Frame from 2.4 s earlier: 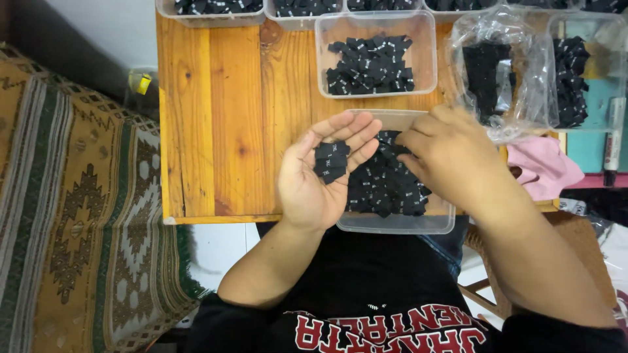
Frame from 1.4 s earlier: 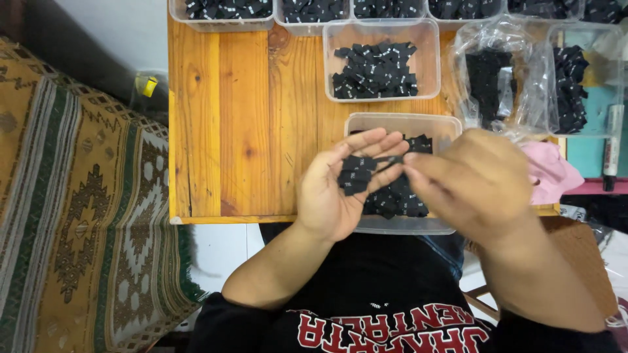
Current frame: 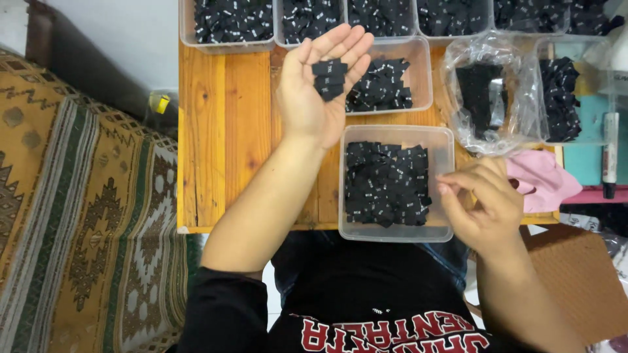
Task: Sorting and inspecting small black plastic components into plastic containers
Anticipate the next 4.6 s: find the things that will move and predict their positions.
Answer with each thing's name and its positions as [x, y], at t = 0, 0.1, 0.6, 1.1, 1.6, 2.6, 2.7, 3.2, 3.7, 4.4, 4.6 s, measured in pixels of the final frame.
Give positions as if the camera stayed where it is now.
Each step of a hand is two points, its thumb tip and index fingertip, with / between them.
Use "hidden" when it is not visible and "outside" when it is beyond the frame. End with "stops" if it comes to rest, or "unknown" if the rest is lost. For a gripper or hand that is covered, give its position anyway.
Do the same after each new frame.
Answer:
small bunch of black size labels: hidden hidden hidden hidden hidden hidden hidden [363, 131] [301, 97] [344, 115] [358, 137]
left hand: [304, 44]/[350, 29] [305, 39]/[353, 23] [307, 45]/[355, 30] [300, 41]/[344, 18] [433, 144]/[414, 156] [394, 165]/[396, 173] [405, 166]/[396, 175] [364, 136]/[372, 118] [300, 99]/[300, 91] [332, 118]/[352, 99] [353, 148]/[368, 122]
right hand: [440, 180]/[440, 180] [442, 185]/[443, 183] [502, 217]/[502, 192] [469, 193]/[486, 182] [474, 195]/[487, 186] [471, 196]/[483, 186] [471, 195]/[482, 187] [481, 193]/[492, 186] [387, 169]/[401, 178] [396, 162]/[391, 157] [384, 153]/[381, 149]

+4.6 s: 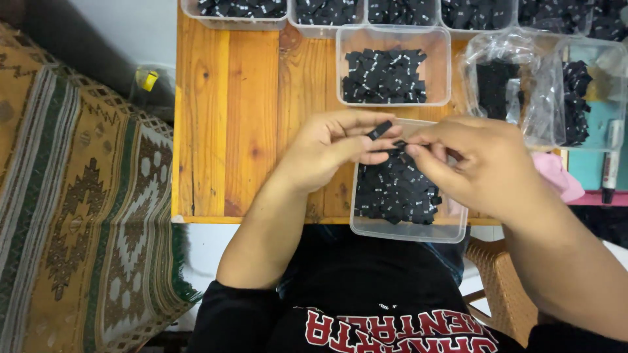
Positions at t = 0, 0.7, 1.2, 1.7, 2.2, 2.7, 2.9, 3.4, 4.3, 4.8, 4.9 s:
small bunch of black size labels: [380, 130] [371, 119] [373, 118] [382, 129] [384, 142] [388, 141] [376, 131] [348, 111] [335, 101] stops
left hand: [374, 142]/[391, 116] [368, 120]/[377, 117] [373, 122]/[380, 116] [373, 131]/[390, 127] [389, 166]/[400, 139] [387, 153]/[396, 142] [373, 140]/[390, 128] [363, 117]/[365, 114] [351, 103]/[354, 108] [350, 103]/[362, 106] [350, 103]/[362, 106]
right hand: [409, 150]/[406, 145] [417, 166]/[415, 159] [429, 177]/[430, 181] [439, 170]/[438, 172] [405, 138]/[406, 141] [405, 152]/[406, 128] [439, 142]/[444, 123] [439, 175]/[423, 169] [398, 192]/[395, 187] [377, 193]/[391, 188] [380, 189]/[393, 190]

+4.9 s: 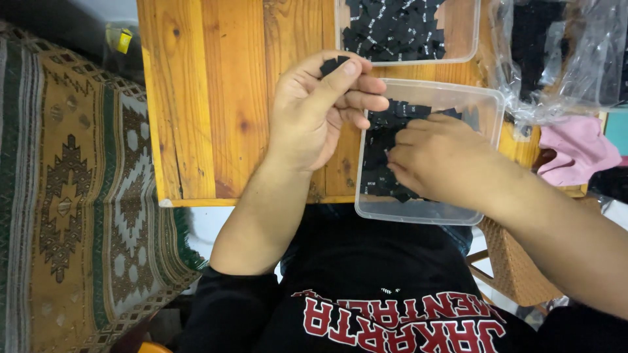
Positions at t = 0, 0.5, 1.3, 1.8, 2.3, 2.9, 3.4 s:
small bunch of black size labels: [334, 66] [371, 94] [353, 87] [355, 84] stops
left hand: [354, 66]/[369, 69] [383, 103]/[405, 96] [388, 105]/[383, 86] [385, 95]/[390, 75] stops
right hand: [389, 166]/[403, 165] [433, 151]/[426, 148] [399, 160]/[403, 148] [414, 172]/[401, 167] [371, 196]/[387, 178] [375, 193]/[385, 177] [379, 180]/[393, 180]

